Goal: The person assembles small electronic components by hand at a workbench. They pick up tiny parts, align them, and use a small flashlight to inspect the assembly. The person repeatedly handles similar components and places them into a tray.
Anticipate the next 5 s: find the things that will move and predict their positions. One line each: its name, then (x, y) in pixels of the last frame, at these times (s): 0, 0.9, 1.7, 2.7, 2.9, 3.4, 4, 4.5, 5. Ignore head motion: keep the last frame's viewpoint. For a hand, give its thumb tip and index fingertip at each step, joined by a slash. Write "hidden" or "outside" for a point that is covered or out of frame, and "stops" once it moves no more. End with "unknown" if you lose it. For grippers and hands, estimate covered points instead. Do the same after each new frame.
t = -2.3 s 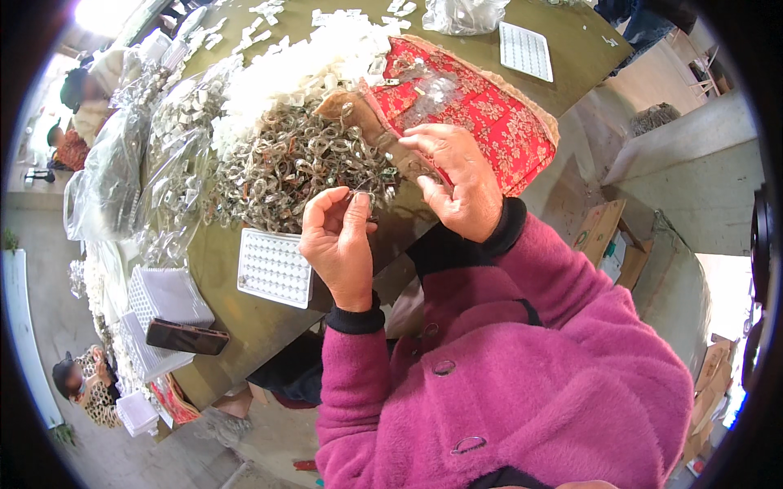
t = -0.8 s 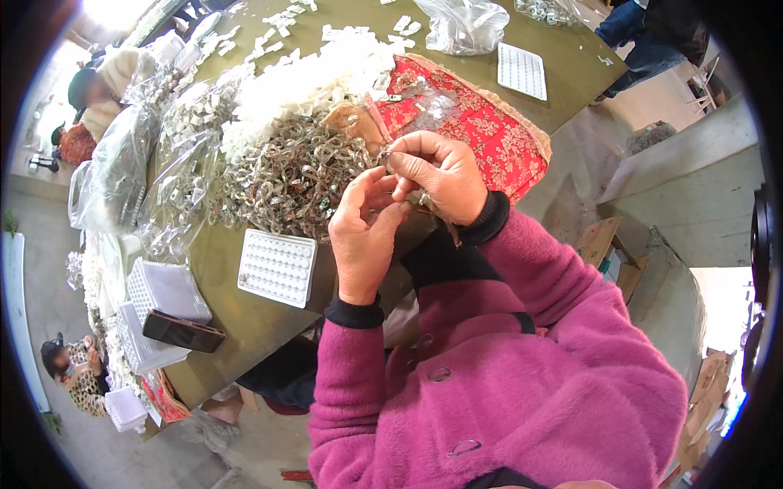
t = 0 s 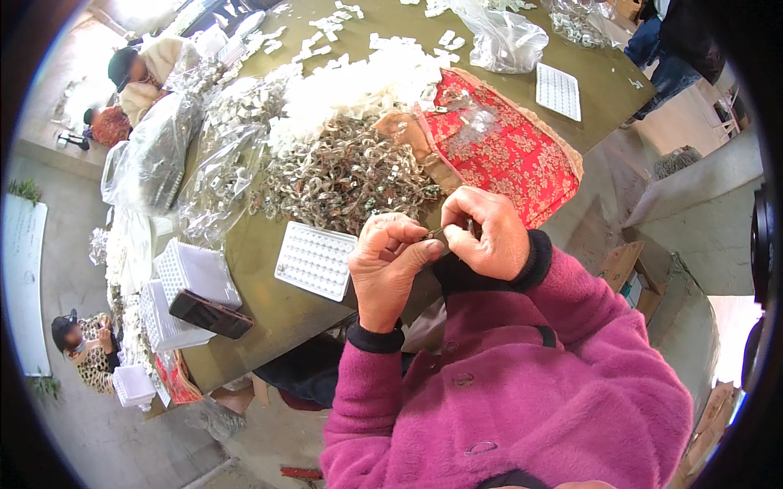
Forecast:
small white plastic battery case: hidden hidden (397, 254) (399, 269) (401, 268) (402, 254) (415, 243) (412, 246) (410, 251)
coiled LED wire string: (438, 233) (457, 247) (462, 259) (449, 290) (451, 289) (445, 273) (468, 267) (473, 244) (469, 246)
left hand: (436, 248)/(423, 234) (293, 135)/(298, 114) (416, 258)/(392, 230) (422, 272)/(401, 249) (418, 272)/(404, 250) (413, 259)/(405, 233) (426, 250)/(419, 227) (424, 253)/(414, 230) (427, 255)/(414, 233)
right hand: (452, 230)/(449, 223) (437, 229)/(429, 215) (438, 236)/(433, 226) (427, 263)/(421, 254) (429, 264)/(422, 255) (436, 256)/(430, 245) (452, 248)/(453, 238) stops

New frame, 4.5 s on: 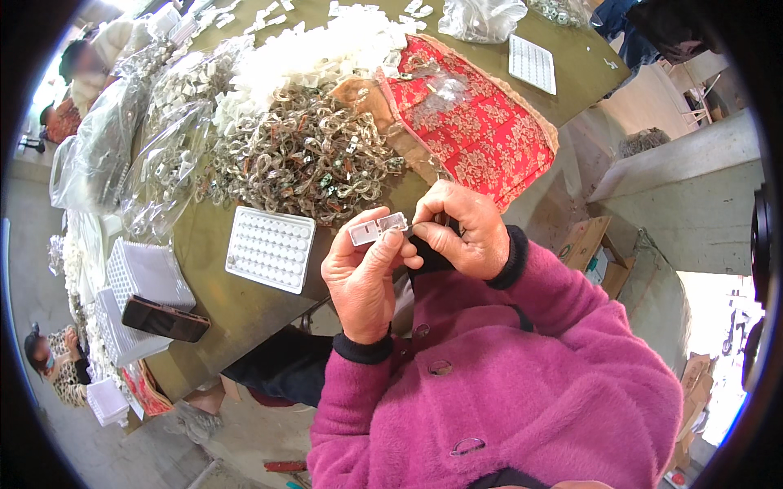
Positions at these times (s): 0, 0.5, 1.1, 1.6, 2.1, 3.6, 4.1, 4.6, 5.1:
small white plastic battery case: (377, 227) (374, 232) (384, 240) (381, 243) (393, 251) (273, 308) (269, 306) (282, 313) (300, 297)
coiled LED wire string: (445, 222) (442, 224) (445, 232) (447, 232) hidden (324, 306) (313, 300) (324, 313) (335, 308)
left hand: (391, 234)/(378, 208) (395, 236)/(378, 211) (403, 242)/(383, 219) (402, 247)/(383, 223) (402, 251)/(393, 233) (279, 313)/(280, 292) (280, 310)/(272, 290) (294, 319)/(289, 300) (324, 310)/(298, 288)
right hand: (422, 228)/(424, 221) (422, 229)/(419, 220) (423, 234)/(424, 226) (423, 232)/(422, 225) (417, 241)/(416, 231) (286, 260)/(277, 247) (247, 244)/(246, 237) (237, 254)/(239, 244) (312, 295)/(322, 297)

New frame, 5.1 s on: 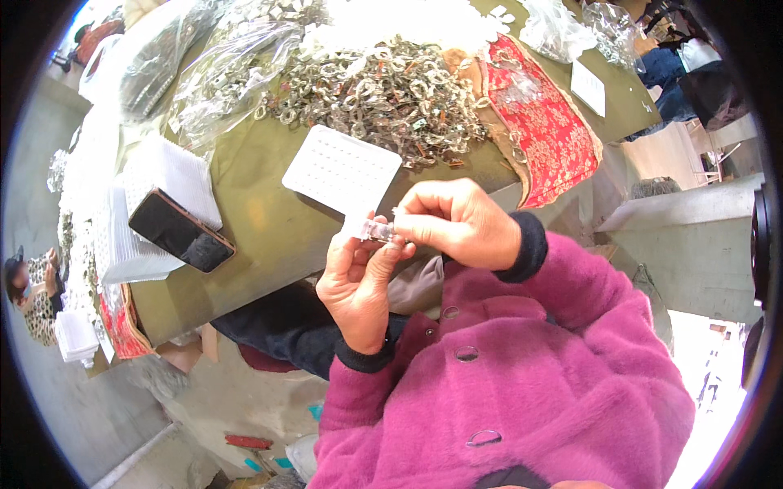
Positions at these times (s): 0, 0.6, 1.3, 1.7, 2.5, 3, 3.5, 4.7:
small white plastic battery case: (371, 229) (365, 238) (430, 210) (425, 198) (396, 213) (379, 223) (385, 223) (447, 215)
coiled LED wire string: (398, 252) (408, 251) (465, 237) (463, 228) (439, 231) (420, 240) (427, 245) hidden
white plastic battery tray: (341, 172) (334, 176) (596, 86) (582, 85) (591, 88) stops
left hand: (394, 247)/(372, 218) (371, 250)/(371, 228) (437, 227)/(437, 205) (432, 211)/(431, 191) (407, 230)/(403, 207) (391, 242)/(385, 217) (394, 245)/(389, 217) (454, 240)/(452, 215)
right hand: (395, 223)/(400, 230) (386, 194)/(387, 186) (601, 111)/(606, 107) (584, 104)/(583, 103) (419, 170)/(414, 158) (371, 176)/(374, 167) (369, 171)/(370, 163) (466, 233)/(457, 224)

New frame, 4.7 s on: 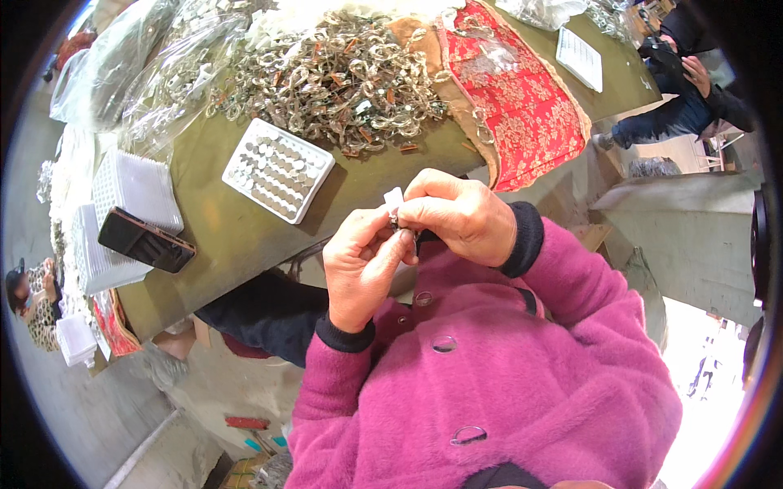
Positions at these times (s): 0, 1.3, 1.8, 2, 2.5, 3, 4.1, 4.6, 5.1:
small white plastic battery case: (395, 208) (421, 205) (411, 208) (415, 198) (405, 212) (427, 216) (442, 137) (443, 146) (454, 149)
coiled LED wire string: hidden (461, 232) (473, 251) (487, 246) (487, 244) (487, 243) (479, 157) (478, 179) (467, 196)
left hand: (406, 234)/(403, 206) (432, 228)/(429, 203) (412, 222)/(401, 188) (420, 226)/(412, 205) (410, 225)/(399, 196) (419, 227)/(418, 203) (438, 146)/(433, 130) (437, 155)/(435, 136) (446, 150)/(438, 133)
right hand: (417, 226)/(403, 219) (443, 203)/(435, 186) (433, 211)/(427, 230) (438, 195)/(441, 223) (422, 215)/(428, 226) (443, 214)/(444, 232) (509, 113)/(504, 108) (488, 86)/(489, 79) (485, 103)/(488, 100)

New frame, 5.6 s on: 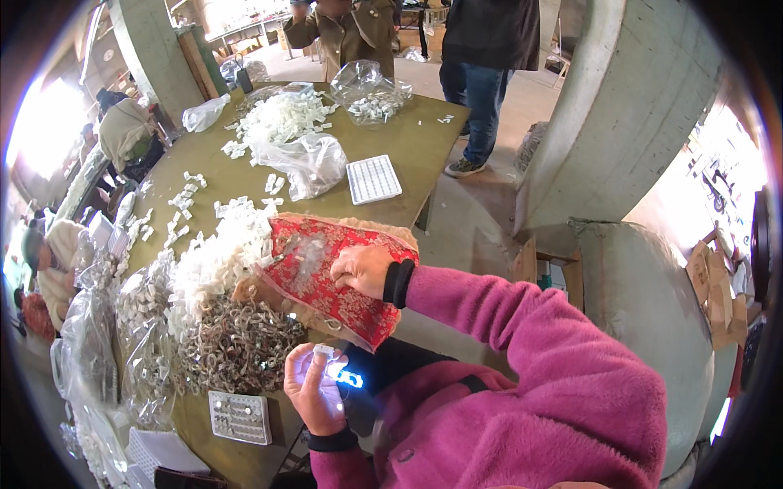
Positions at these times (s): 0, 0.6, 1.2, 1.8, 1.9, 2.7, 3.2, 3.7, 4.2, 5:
small white plastic battery case: (324, 352) (326, 339) (326, 346) (329, 344) (330, 344) (334, 345) (317, 348) (305, 368) (306, 391) (308, 411)
coiled LED wire string: (350, 379) (353, 373) (353, 379) (349, 380) (351, 379) (353, 387) (348, 380) (333, 385) stops
left hand: (318, 356)/(309, 347) (317, 341)/(313, 327) (324, 349)/(323, 332) (318, 349)/(319, 334) (317, 349)/(320, 332) (322, 352)/(324, 335) (312, 353)/(305, 336) (304, 377)/(291, 357) (325, 385)/(305, 375) (326, 391)/(313, 395)
right hand: (338, 284)/(336, 279) (336, 312)/(338, 309) (339, 332)/(339, 329) (338, 340)/(339, 331) (338, 337)/(336, 332) (343, 338)/(339, 336) (332, 335)/(331, 332) (346, 375)/(340, 372) (341, 375)/(332, 362) (351, 395)/(348, 388)

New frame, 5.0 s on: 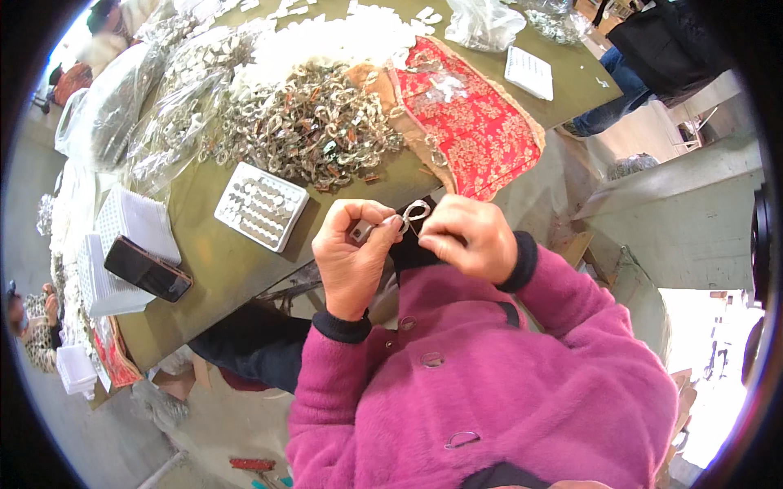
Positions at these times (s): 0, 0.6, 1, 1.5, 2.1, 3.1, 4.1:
coiled LED wire string: (415, 214) (398, 203) (335, 170) hidden hidden hidden hidden
coiled LED wire string: (438, 158) (438, 158) (438, 158) (436, 151) (433, 144) (423, 139) (415, 184)
left hand: (397, 219)/(380, 215) (382, 214)/(369, 215) (321, 191)/(322, 176) (166, 143)/(166, 143) (254, 152)/(256, 145) (409, 149)/(409, 143) (409, 156)/(405, 154)
right hand: (421, 239)/(425, 229) (404, 210)/(395, 212) (362, 196)/(360, 211) (438, 155)/(436, 152) (430, 151)/(429, 139) (432, 138)/(423, 132) (429, 175)/(422, 179)

